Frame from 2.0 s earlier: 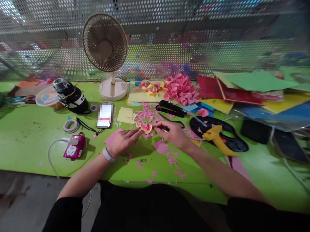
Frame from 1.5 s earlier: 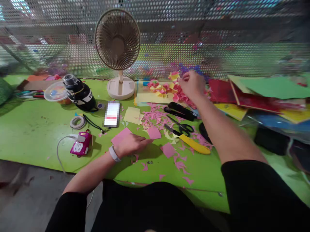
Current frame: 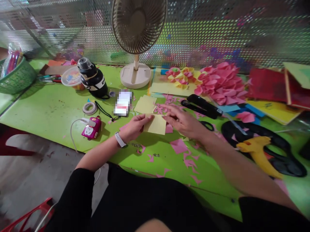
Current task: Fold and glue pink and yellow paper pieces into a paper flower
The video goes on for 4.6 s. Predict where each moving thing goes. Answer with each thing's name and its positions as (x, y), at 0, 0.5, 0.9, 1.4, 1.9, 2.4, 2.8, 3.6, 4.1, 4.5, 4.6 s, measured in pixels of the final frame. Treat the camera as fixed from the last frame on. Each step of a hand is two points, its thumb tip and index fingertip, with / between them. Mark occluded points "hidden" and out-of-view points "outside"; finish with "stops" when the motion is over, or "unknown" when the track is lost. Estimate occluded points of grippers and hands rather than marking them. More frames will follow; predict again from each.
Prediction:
small yellow paper square: (156, 124) (158, 121) (159, 120) (158, 121) (158, 122) (158, 122) (158, 121) (159, 121) (158, 117) (158, 120) (158, 120)
left hand: (154, 116)/(155, 118) (155, 118)/(158, 120) (160, 126)/(160, 115) (160, 127)/(159, 114) (160, 127)/(159, 114) (159, 126)/(158, 114) (159, 126)/(158, 114) (160, 126)/(157, 114) (158, 122)/(153, 110) (160, 127)/(155, 111) (160, 127)/(155, 111)
right hand: (165, 119)/(158, 107) (164, 122)/(163, 124) (166, 122)/(165, 123) (165, 123)/(165, 122) (165, 124)/(165, 122) (164, 122)/(170, 127) (163, 122)/(169, 130) (163, 124)/(165, 128) (167, 125)/(167, 126) (163, 128)/(164, 131) (163, 128)/(164, 132)

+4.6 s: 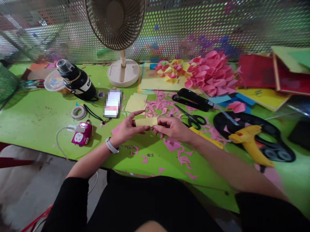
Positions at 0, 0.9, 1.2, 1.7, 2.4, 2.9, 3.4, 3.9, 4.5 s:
small yellow paper square: (146, 121) (145, 119) (147, 125) (149, 124) (151, 124) (150, 124) (150, 124) (151, 129) (151, 127)
left hand: (150, 129)/(145, 111) (143, 118)/(142, 123) (148, 126)/(145, 129) (150, 128)/(151, 124) (150, 130)/(153, 122) (151, 131)/(154, 125) (151, 129)/(153, 128) (152, 131)/(153, 132) (152, 134)/(152, 131)
right hand: (153, 128)/(155, 132) (155, 127)/(152, 123) (153, 132)/(148, 132) (152, 129)/(152, 128) (153, 126)/(154, 127) (153, 126)/(154, 127) stops

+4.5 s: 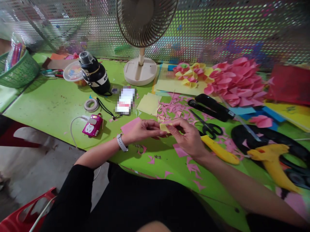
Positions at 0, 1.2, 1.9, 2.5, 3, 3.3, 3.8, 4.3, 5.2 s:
small yellow paper square: (165, 128) (165, 127) (163, 128) (166, 128) (162, 121) (159, 117) (162, 123) (162, 124) (165, 128)
black scissors: (206, 125) (206, 125) (206, 125) (206, 125) (206, 125) (206, 125) (210, 125) (201, 132) (181, 147)
left hand: (166, 135)/(165, 132) (166, 133)/(166, 137) (168, 135)/(163, 139) (169, 135)/(161, 135) (165, 127)/(158, 127) (162, 122)/(154, 123) (164, 127)/(160, 129) (166, 128)/(162, 130) (170, 133)/(167, 135)
right hand: (166, 128)/(168, 130) (166, 125)/(169, 130) (165, 128)/(169, 133) (167, 127)/(169, 132) (245, 128)/(246, 135) (263, 139)/(262, 139) (212, 133)/(215, 130) unknown

